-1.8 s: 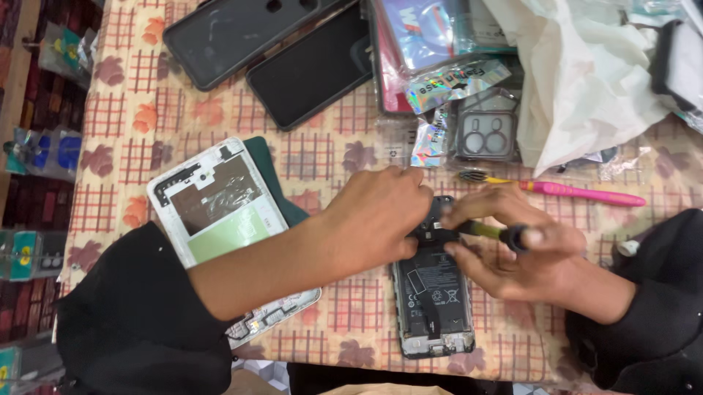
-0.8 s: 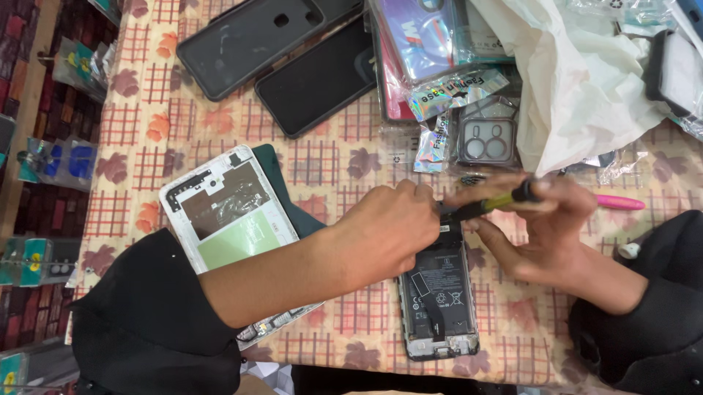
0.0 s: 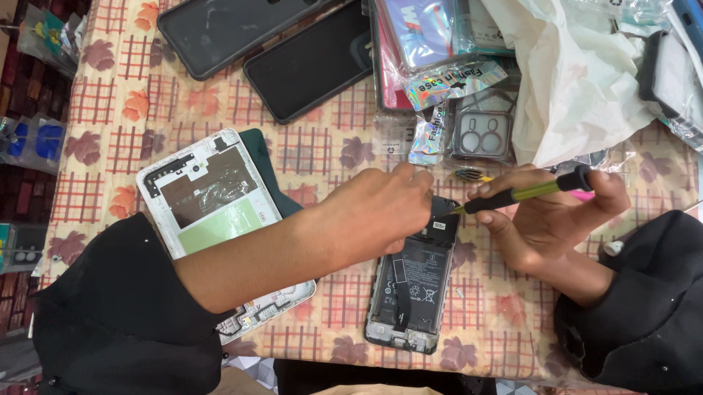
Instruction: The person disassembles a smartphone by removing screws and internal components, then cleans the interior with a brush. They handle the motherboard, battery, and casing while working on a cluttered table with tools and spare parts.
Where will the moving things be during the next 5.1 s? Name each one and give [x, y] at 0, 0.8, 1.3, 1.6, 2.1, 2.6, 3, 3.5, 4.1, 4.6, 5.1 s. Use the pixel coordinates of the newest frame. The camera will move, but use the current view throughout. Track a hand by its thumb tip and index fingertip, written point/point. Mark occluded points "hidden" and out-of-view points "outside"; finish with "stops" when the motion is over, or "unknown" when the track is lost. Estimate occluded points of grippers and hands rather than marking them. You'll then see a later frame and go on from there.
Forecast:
green and black screwdriver: [522, 193] [506, 206] [469, 195] [472, 191] [476, 199] [486, 204] [586, 184] [536, 174] [540, 149] [541, 138] [532, 171]
black plastic motherboard cover: [439, 217] [436, 211] [437, 212] [439, 213] [438, 213] [436, 210] [436, 211] [461, 201] [464, 201] [356, 168] [326, 156]
left hand: [392, 234]/[397, 212] [391, 221]/[390, 216] [393, 237]/[395, 215] [385, 229]/[384, 224] [386, 225]/[384, 208] [381, 225]/[384, 203] [389, 228]/[384, 213] [435, 204]/[421, 169] [448, 207]/[450, 184] [349, 171]/[357, 153] [330, 160]/[332, 137]
right hand: [486, 204]/[582, 175] [474, 219]/[532, 207] [458, 213]/[500, 184] [454, 212]/[508, 173] [456, 229]/[506, 194] [457, 215]/[527, 189] [523, 184]/[682, 189] [500, 181]/[590, 157] [521, 158]/[622, 109] [526, 149]/[602, 97] [511, 181]/[603, 126]

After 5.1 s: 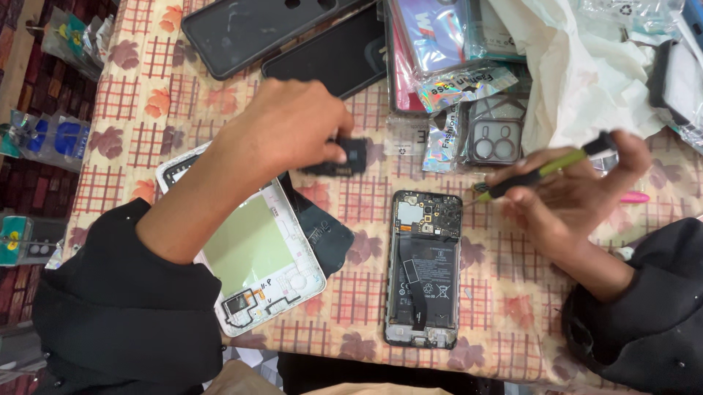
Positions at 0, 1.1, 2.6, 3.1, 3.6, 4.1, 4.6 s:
green and black screwdriver: [538, 173] [490, 253] [487, 222] [470, 220] [463, 211] [448, 224] [460, 224]
phone motherboard: [428, 215] [428, 215] [428, 215] [428, 215] [428, 213] [425, 212] [449, 218]
left hand: [340, 160]/[341, 137] [388, 251]/[439, 216] [389, 243]/[435, 218] [382, 236]/[408, 196] [385, 240]/[404, 195] [386, 239]/[408, 189] [386, 240]/[409, 184]
right hand: [517, 183]/[609, 130] [468, 259]/[466, 247] [462, 248]/[466, 223] [451, 225]/[455, 211] [438, 225]/[456, 203] [436, 228]/[442, 205] [436, 228]/[465, 212]

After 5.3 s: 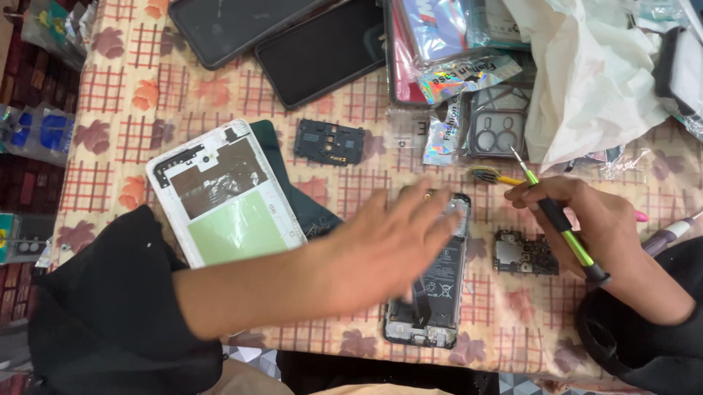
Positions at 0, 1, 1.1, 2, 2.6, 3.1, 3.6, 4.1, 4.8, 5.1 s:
green and black screwdriver: [558, 218] [515, 193] stops
pink and yellow toothbrush: [560, 195] [561, 187] [559, 194] [507, 217] [495, 232] [502, 231] [503, 229] [519, 226] [541, 206] [531, 208]
left hand: [405, 287]/[456, 203] [420, 321]/[451, 260] [418, 319]/[448, 260] [422, 335]/[413, 299] [425, 333]/[421, 294] [425, 319]/[436, 280] [423, 319]/[436, 280] [425, 324]/[437, 284] stops
right hand: [531, 207]/[539, 193] [551, 200]/[561, 183] [537, 204]/[541, 185] [518, 224]/[512, 214] [522, 250]/[492, 225] [523, 250]/[504, 225] [528, 246]/[507, 228] [552, 237]/[521, 222] [565, 212]/[546, 195] [555, 222]/[534, 202]

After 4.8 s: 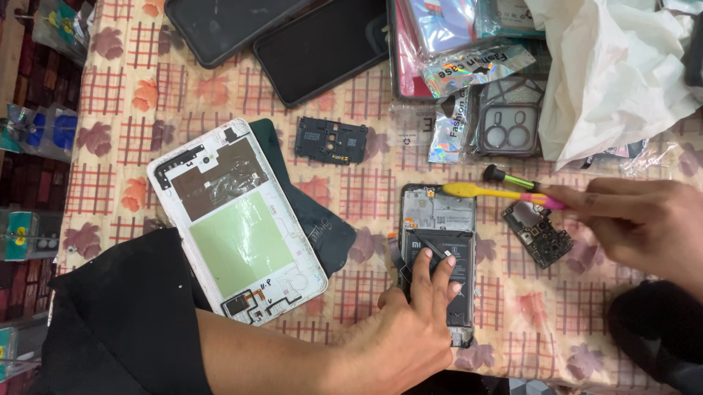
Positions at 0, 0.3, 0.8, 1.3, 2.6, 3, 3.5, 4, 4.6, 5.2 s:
pink and yellow toothbrush: [551, 202] [542, 204] [558, 204] [554, 206] [559, 204] [554, 230] [543, 232] [557, 227] [559, 203] [552, 206]
left hand: [435, 331]/[446, 285] [432, 329]/[445, 284] [430, 331]/[442, 282] [429, 326]/[443, 279] [430, 320]/[440, 278] [427, 321]/[435, 280] [430, 318]/[435, 280] [430, 323]/[435, 278] [429, 328]/[439, 279] [426, 310]/[440, 274]
right hand: [578, 207]/[557, 189] [568, 218]/[545, 198] [579, 213]/[552, 194] [574, 215]/[545, 193] [594, 214]/[560, 201] [581, 229]/[548, 218] [582, 243]/[545, 220] [564, 240]/[538, 215] [598, 216]/[559, 184] [585, 212]/[558, 192]

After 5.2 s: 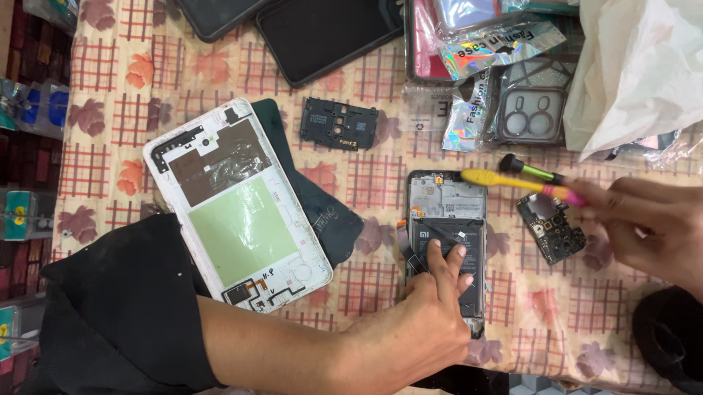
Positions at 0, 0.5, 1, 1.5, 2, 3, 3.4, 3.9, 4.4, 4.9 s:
phone motherboard: [550, 226] [550, 226] [550, 226] [550, 226] [550, 226] [550, 226] [550, 226] [550, 226] [552, 227] [478, 204]
pink and yellow toothbrush: [571, 195] [548, 201] [525, 206] [526, 199] [542, 208] [665, 201] [698, 150] [701, 169] stops
left hand: [434, 303]/[450, 265] [438, 300]/[438, 265] [434, 299]/[449, 264] [434, 303]/[451, 262] [435, 302]/[453, 264] [436, 303]/[452, 265] [412, 295]/[402, 268] [334, 128]/[348, 104] [328, 139]/[346, 125] [357, 154]/[355, 148]
right hand: [607, 203]/[579, 181] [591, 218]/[563, 190] [563, 218]/[536, 195] [567, 219]/[533, 183] [580, 221]/[552, 202] [643, 204]/[635, 190] outside [680, 173]/[670, 161] [567, 260]/[571, 221] [496, 233]/[492, 200]

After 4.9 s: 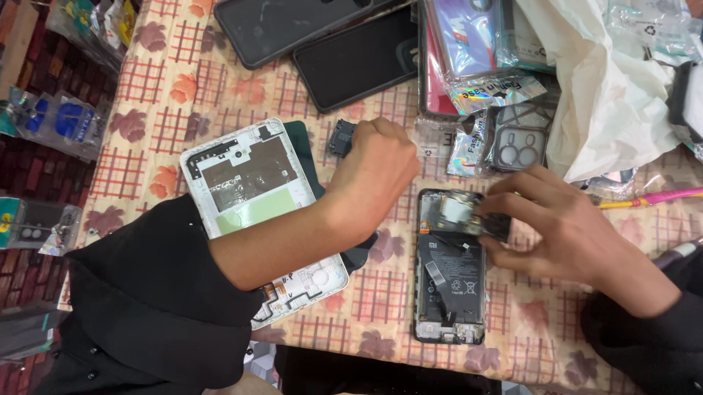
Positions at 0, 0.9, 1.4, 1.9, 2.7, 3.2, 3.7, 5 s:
phone motherboard: [475, 216] [451, 209] [448, 206] [448, 205] [463, 209] stops
left hand: [371, 170]/[370, 165] [372, 166]/[364, 152] [362, 166]/[365, 143] [356, 158]/[365, 146] [447, 233]/[457, 221] [446, 232]/[455, 218] [440, 233]/[465, 213] [430, 224]/[463, 212]
right hand: [489, 243]/[486, 213] [466, 235]/[453, 208] [474, 227]/[450, 210] [499, 220]/[453, 206] [478, 239]/[479, 230] [489, 244]/[473, 232] [488, 227]/[478, 219] [457, 266]/[444, 249]

